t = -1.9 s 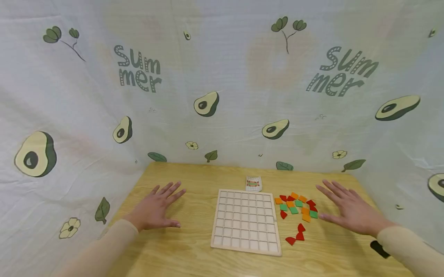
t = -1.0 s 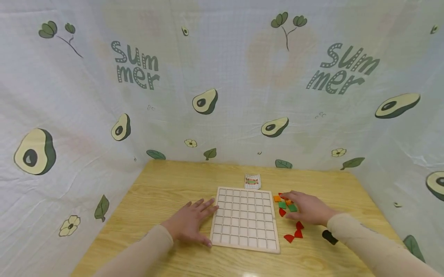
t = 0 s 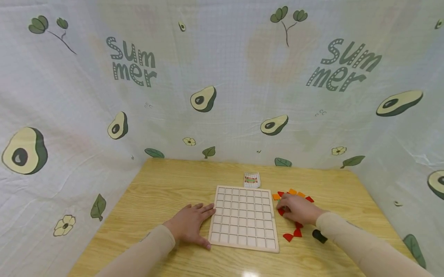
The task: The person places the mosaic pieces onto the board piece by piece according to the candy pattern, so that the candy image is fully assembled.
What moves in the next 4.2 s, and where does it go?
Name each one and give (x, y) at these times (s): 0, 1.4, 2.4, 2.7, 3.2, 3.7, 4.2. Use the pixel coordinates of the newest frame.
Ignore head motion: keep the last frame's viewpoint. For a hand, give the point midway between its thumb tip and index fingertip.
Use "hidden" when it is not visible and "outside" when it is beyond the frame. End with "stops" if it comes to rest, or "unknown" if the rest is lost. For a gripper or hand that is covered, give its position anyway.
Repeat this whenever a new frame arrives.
red quarter-circle mosaic piece: (281, 212) (277, 213) (262, 199) (258, 199) (248, 196) (230, 192) (222, 194)
right hand: (283, 217) (280, 216) (264, 204) (259, 204) (249, 201) (230, 196) (222, 199)

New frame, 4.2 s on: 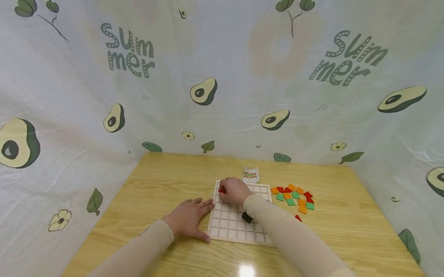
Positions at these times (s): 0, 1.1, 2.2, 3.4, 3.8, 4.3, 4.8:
red quarter-circle mosaic piece: (222, 190) (219, 195) stops
right hand: (222, 195) (218, 200) (236, 196) (287, 192) (284, 192) (286, 193) (284, 196)

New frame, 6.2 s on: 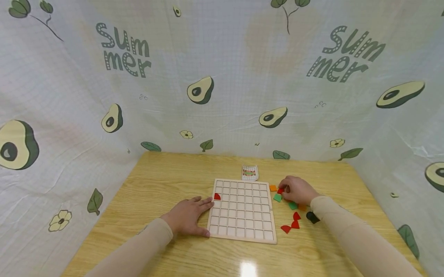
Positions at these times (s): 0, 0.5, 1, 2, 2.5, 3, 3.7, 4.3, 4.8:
red quarter-circle mosaic piece: (280, 191) (274, 186) (246, 186) (225, 197) stops
right hand: (284, 194) (276, 190) (248, 189) (227, 200) (226, 200) (260, 193) (290, 201) stops

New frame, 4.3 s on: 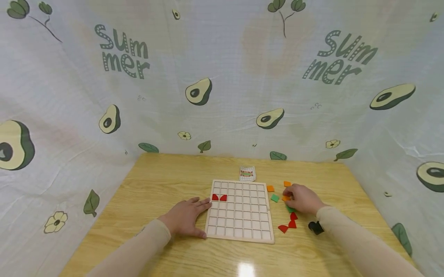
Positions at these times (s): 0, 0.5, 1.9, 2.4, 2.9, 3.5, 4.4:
orange square mosaic piece: (285, 199) (285, 198) (265, 191) (236, 196) (232, 198) stops
right hand: (288, 202) (287, 201) (266, 195) (237, 199) (232, 201) (232, 201) (273, 192)

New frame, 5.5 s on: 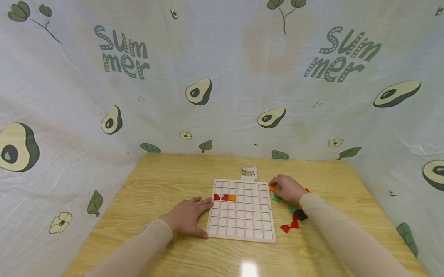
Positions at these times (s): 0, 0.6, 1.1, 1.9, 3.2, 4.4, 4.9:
orange square mosaic piece: (273, 188) (273, 188) (273, 189) (276, 187) (241, 199) stops
right hand: (275, 190) (276, 191) (277, 192) (279, 189) (241, 202) (241, 202) (257, 191)

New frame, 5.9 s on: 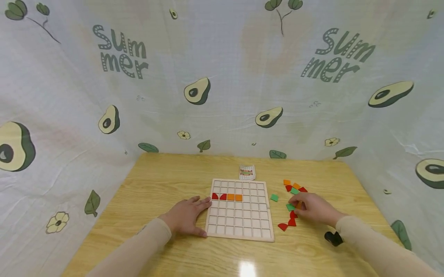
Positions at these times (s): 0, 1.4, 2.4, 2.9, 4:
red quarter-circle mosaic piece: (293, 215) (289, 212) (288, 211) (285, 205) (247, 196)
right hand: (296, 211) (291, 216) (289, 216) (286, 209) (247, 200)

